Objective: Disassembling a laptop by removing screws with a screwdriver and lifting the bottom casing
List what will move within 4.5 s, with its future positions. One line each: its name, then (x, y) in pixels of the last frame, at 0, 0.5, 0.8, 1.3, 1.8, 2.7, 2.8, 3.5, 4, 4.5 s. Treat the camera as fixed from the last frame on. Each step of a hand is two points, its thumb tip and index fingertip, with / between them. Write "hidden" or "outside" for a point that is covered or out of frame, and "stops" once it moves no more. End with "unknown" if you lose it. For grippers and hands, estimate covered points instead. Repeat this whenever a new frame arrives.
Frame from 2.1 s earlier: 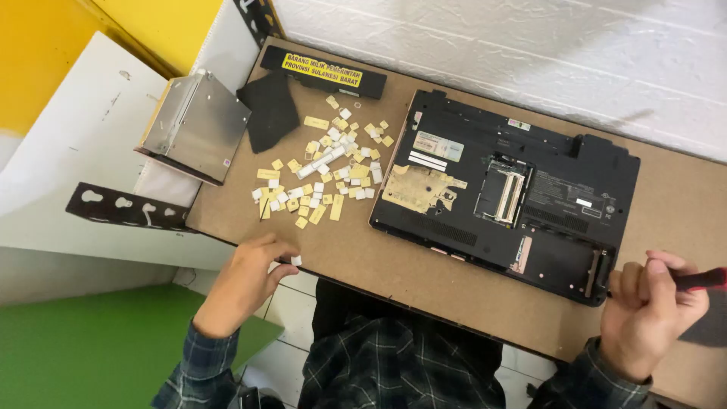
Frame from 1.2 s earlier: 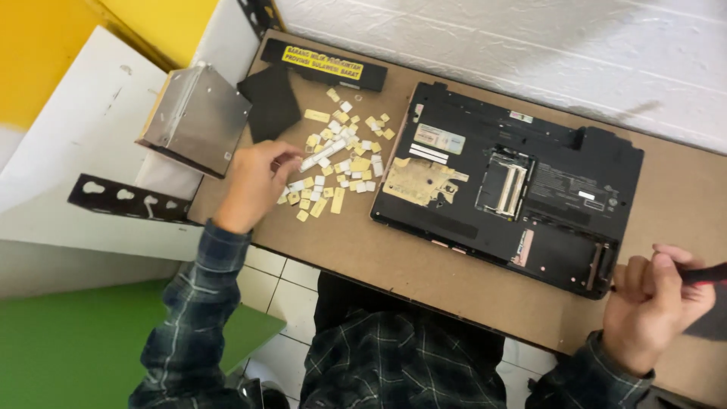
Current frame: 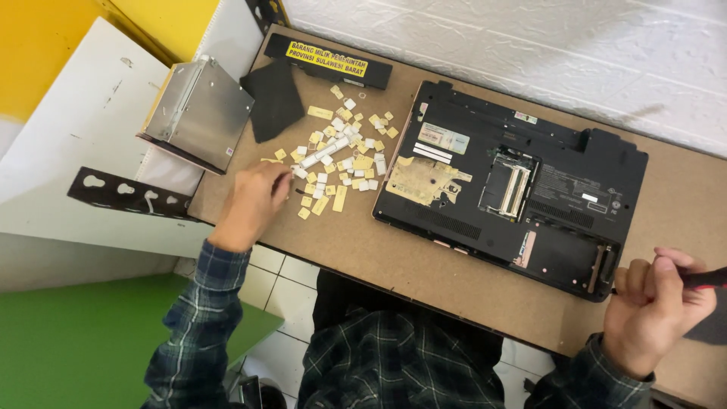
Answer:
red and black screwdriver: (704, 278) (699, 273) (516, 242) (544, 238) (532, 229) (563, 254) (554, 256) (641, 276) (650, 276) (636, 262)
wide cream keycap: (270, 161) (315, 179) (442, 229) (481, 230) (482, 214) (506, 225) (501, 223) hidden hidden hidden
wide cream keycap: (320, 112) (320, 112) (320, 112) (320, 112) (320, 112) (320, 112) (320, 112) (320, 112) (323, 119) (411, 180)
left hand: (290, 181)/(291, 184) (311, 181)/(316, 172) (436, 221)/(445, 214) (478, 221)/(491, 210) (481, 207)/(488, 208) (505, 224)/(504, 219) (507, 233)/(502, 220) (333, 172)/(332, 163) (324, 125)/(322, 125) (396, 179)/(409, 198)
right hand: (661, 261)/(662, 261) (634, 252)/(643, 256) (462, 247)/(456, 231) (485, 227)/(482, 226) (472, 219)/(467, 218) (499, 222)/(490, 224) (498, 223)/(492, 228) (584, 281)/(580, 262) (590, 275)/(584, 265) (573, 266)/(566, 257)

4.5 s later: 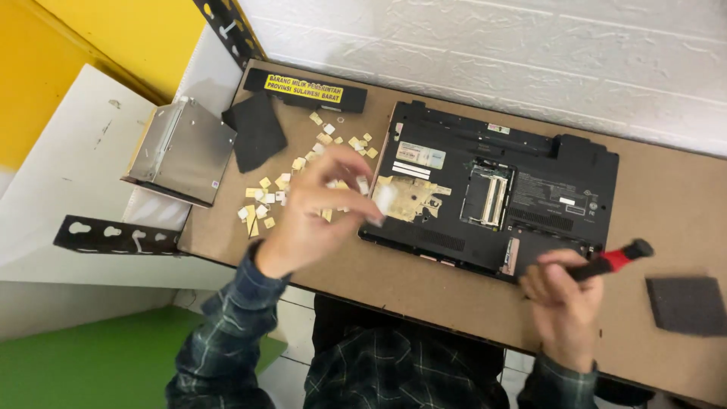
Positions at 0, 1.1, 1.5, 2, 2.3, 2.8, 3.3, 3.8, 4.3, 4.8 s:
red and black screwdriver: (607, 262) (549, 251) (555, 249) stops
long white spacebar key: (310, 179) (310, 179) (301, 179) (292, 180) (291, 180) (288, 184) (286, 188) (288, 156) (288, 156) hidden
left hand: (367, 201)/(379, 220) (294, 173)/(300, 175) (331, 166)/(329, 152) (314, 160)/(315, 150) (314, 154)/(312, 153) (314, 158)/(308, 162) (311, 174)/(308, 171) (335, 200)/(324, 201) (327, 187)/(320, 193) (335, 151)/(341, 126)
right hand: (549, 270)/(541, 262) (497, 252)/(492, 253) (504, 250)/(499, 253) (500, 252)/(496, 246) (504, 250)/(500, 250) stops

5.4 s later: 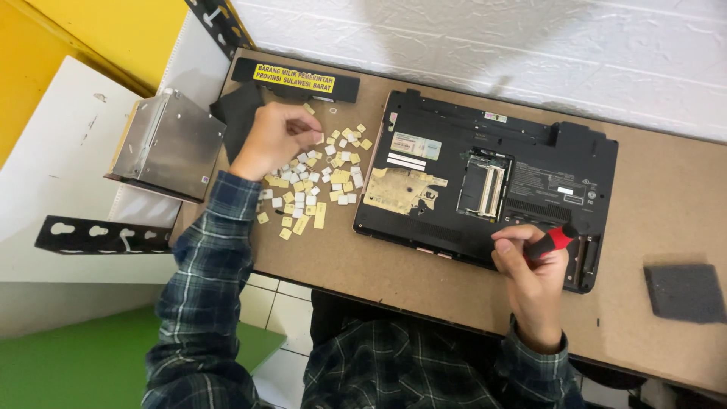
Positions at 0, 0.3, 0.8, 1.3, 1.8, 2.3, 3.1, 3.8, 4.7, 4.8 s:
red and black screwdriver: (552, 241) (552, 241) (553, 240) (555, 241) (552, 242) (556, 242) (575, 244) stops
long white spacebar key: (278, 151) (278, 151) (278, 151) (278, 151) (278, 151) (278, 151) (278, 151) (278, 151) (277, 162) (278, 167)
small white keycap: hidden hidden hidden hidden hidden hidden (327, 132) (293, 120) hidden hidden
left hand: (325, 137)/(324, 134) (318, 137)/(319, 129) (307, 147)/(314, 149) (320, 158)/(322, 156) (319, 150)/(315, 140) (339, 143)/(339, 137) (323, 134)/(327, 124) (293, 120)/(293, 120) (281, 180)/(285, 169) (277, 172)/(283, 163)
right hand: (501, 240)/(495, 242) (500, 241)/(495, 242) (501, 240)/(494, 242) (503, 239)/(498, 241) (501, 240)/(497, 242) (501, 239)/(498, 234) (516, 235)/(513, 230) (520, 235)/(516, 239) stops

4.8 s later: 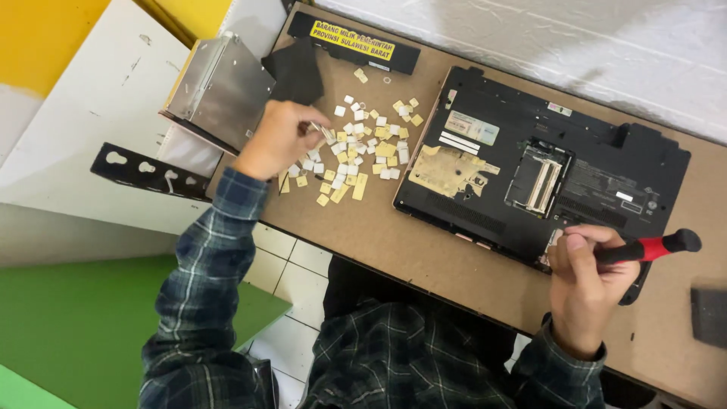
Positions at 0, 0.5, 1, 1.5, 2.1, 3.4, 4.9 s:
black laptop: (542, 182) (542, 182) (542, 182) (542, 182) (542, 182) (593, 120) (713, 48)
red and black screwdriver: (642, 250) (643, 249) (645, 250) (645, 249) outside outside hidden
long white spacebar key: (324, 132) (337, 104) stops
left hand: (326, 136)/(333, 128) (303, 139)/(308, 126) (315, 146)/(316, 148) (295, 157)/(298, 150) (350, 125)/(353, 122) (470, 41)/(468, 53) outside
right hand: (575, 233)/(573, 237) (576, 232)/(574, 235) (577, 235)/(574, 236) (578, 233)/(575, 235) (711, 177)/(709, 190) (714, 150)/outside unknown

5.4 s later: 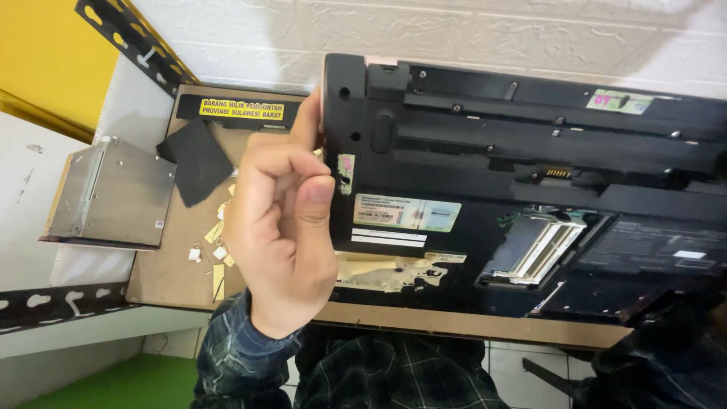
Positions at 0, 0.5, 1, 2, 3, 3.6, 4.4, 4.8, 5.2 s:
black laptop: (540, 204) (528, 199) (515, 195) (507, 194) (523, 208) (527, 218) (496, 205) stops
left hand: (317, 178)/(325, 176) (332, 163)/(339, 168) (323, 158)/(330, 161) (318, 146)/(323, 149) (316, 191)/(325, 188) (325, 215)/(331, 217) (313, 174)/(318, 178) (309, 187)/(314, 186) (305, 185)/(309, 186)

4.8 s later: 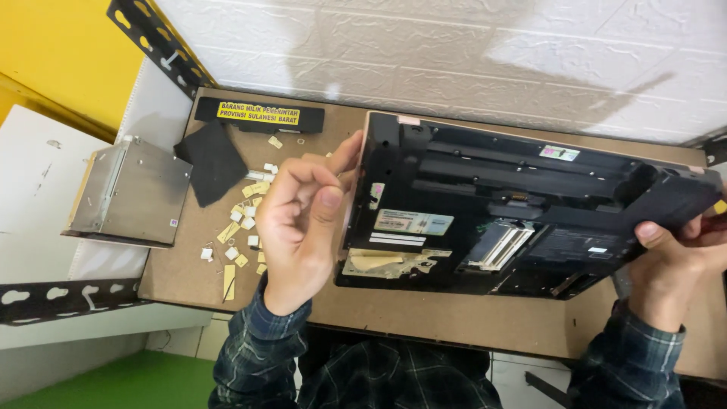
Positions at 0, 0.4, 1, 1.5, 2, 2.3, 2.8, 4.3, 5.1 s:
black laptop: (509, 216) (506, 214) (491, 208) (487, 210) (484, 213) (487, 214) (495, 247) (470, 236) (471, 245)
red and black screwdriver: hidden hidden (703, 208) (690, 190) (691, 192) (707, 217) outside (646, 197) (673, 200)
left hand: (336, 189)/(339, 188) (332, 186)/(335, 188) (325, 162)/(327, 165) (326, 184)/(328, 184) (320, 188)/(321, 193) (325, 166)/(329, 167) (336, 128)/(338, 133) (369, 156)/(370, 157) (591, 190)/(580, 195)
right hand: (640, 223)/(693, 234) (637, 220)/(701, 186) (618, 216)/(685, 174) (611, 205)/(671, 168) (609, 206)/(667, 175) (607, 207)/(689, 185) (653, 273)/outside (587, 205)/(627, 235) (623, 202)/(655, 234)

